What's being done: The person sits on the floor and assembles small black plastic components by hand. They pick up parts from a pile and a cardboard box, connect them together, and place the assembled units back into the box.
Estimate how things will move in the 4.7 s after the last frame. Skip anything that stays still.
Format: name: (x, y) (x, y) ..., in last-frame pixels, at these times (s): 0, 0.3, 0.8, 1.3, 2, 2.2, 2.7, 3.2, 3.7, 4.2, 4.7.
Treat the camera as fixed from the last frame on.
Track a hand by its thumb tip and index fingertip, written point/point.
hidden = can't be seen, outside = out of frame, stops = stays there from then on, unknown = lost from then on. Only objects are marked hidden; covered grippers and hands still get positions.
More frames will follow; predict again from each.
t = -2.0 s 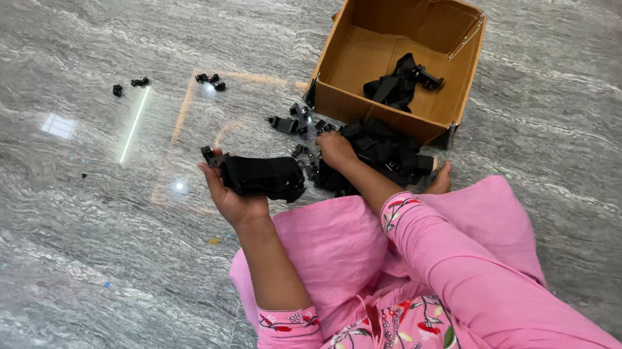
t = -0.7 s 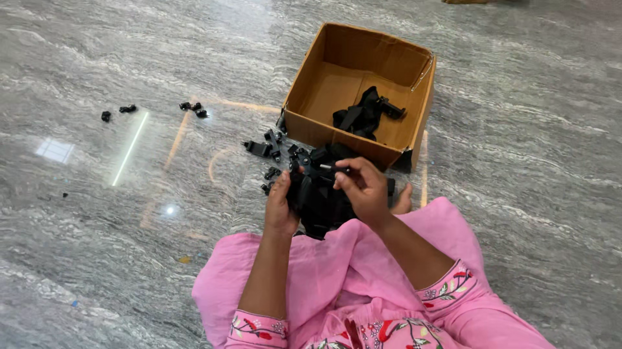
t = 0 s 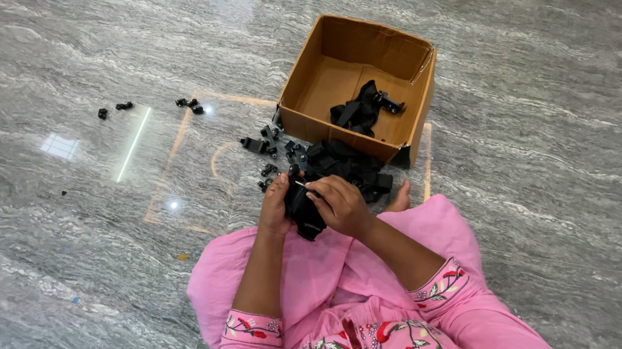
left hand: (283, 174)/(298, 174) (293, 178)/(302, 172) (292, 178)/(295, 170) (296, 177)/(299, 173) (286, 173)/(289, 169) stops
right hand: (309, 195)/(310, 186) (308, 192)/(308, 182) (306, 188)/(315, 183) stops

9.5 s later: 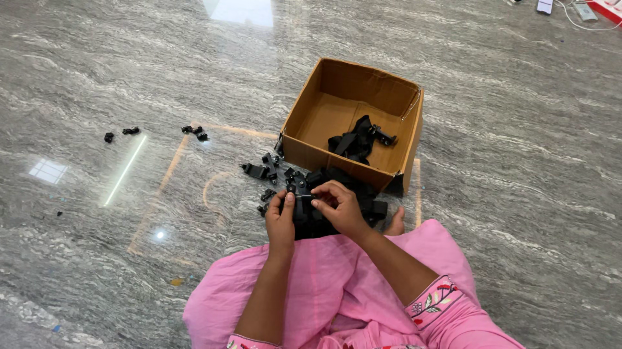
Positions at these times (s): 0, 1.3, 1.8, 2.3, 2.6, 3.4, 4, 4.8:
thumbscrew with black knob: (309, 196) (312, 196) (314, 193) (319, 187) (319, 188) stops
left hand: (290, 195)/(293, 191) (296, 196)/(297, 193) (297, 196)/(297, 192) (302, 199)/(303, 189) (300, 199)/(302, 189) (308, 204)/(307, 191) stops
right hand: (316, 201)/(316, 194) (317, 195)/(315, 193) (323, 195)/(318, 186) (324, 192)/(321, 182) (334, 186)/(326, 179) (331, 185)/(330, 182) (325, 194)/(325, 190) (326, 186)/(326, 190)

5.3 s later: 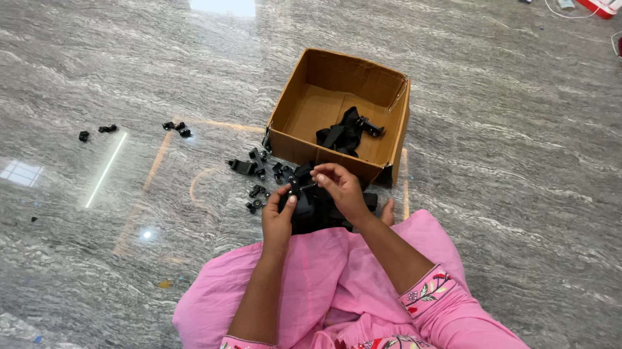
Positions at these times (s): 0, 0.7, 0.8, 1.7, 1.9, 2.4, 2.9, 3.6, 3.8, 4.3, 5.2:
right hand: (321, 180)/(316, 175) (316, 180)/(314, 182) (313, 183)/(312, 184) (315, 190)/(316, 188) (318, 184)/(316, 181) (314, 193)/(313, 189) (318, 183)/(315, 186) (316, 189)/(314, 183) (315, 185)/(311, 185) (321, 188)/(315, 180) (312, 187)/(312, 183)

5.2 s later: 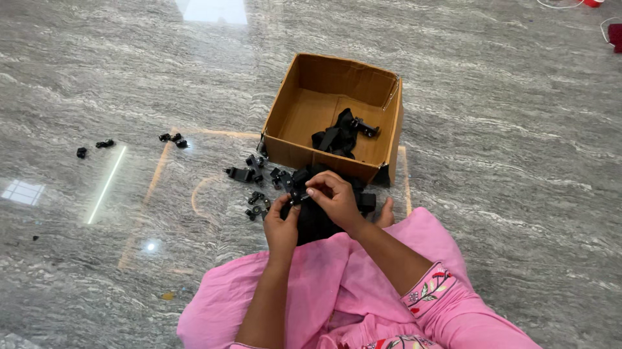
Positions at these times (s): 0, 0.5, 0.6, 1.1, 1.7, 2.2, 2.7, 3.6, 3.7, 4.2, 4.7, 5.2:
black head strap with plastic mount: (309, 219) (305, 222) (305, 221) (306, 219) (306, 218) (299, 217) (306, 212) (319, 214) (320, 214) (318, 213) (310, 213) (313, 219)
thumbscrew with black knob: (307, 197) (301, 197) (302, 194) (305, 193) (309, 192) (305, 201) (308, 191) (323, 188) (322, 185) (323, 190) (314, 186) (316, 195)
left hand: (298, 204)/(292, 195) (295, 204)/(291, 195) (293, 204)/(289, 194) (297, 204)/(291, 193) (296, 204)/(291, 192) (284, 201)/(278, 193) (297, 200)/(290, 190) (311, 199)/(304, 191) (310, 197)/(304, 189) (309, 198)/(306, 189) (296, 197)/(295, 188) (300, 198)/(298, 192)
right hand: (309, 192)/(309, 189) (307, 198)/(308, 195) (309, 200)/(308, 200) (308, 191)/(310, 192) (314, 183)/(314, 189) (316, 201)/(314, 204) (316, 188)/(314, 192) (329, 183)/(329, 189) (332, 181)/(332, 193) (329, 186)/(331, 194) (328, 186)/(322, 183) (323, 196)/(322, 197)

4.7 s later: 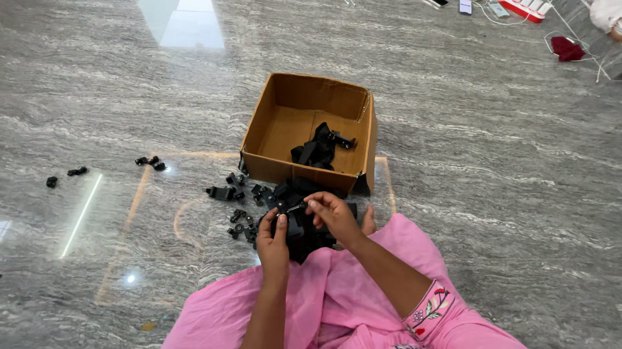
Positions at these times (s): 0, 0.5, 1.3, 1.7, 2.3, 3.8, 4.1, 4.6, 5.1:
right hand: (313, 205)/(307, 202) (309, 214)/(308, 215) (309, 218)/(308, 212) (312, 206)/(311, 211) (310, 209)/(310, 216) (311, 208)/(308, 202) (310, 215)/(306, 209) (315, 205)/(309, 206) (314, 215)/(309, 210)

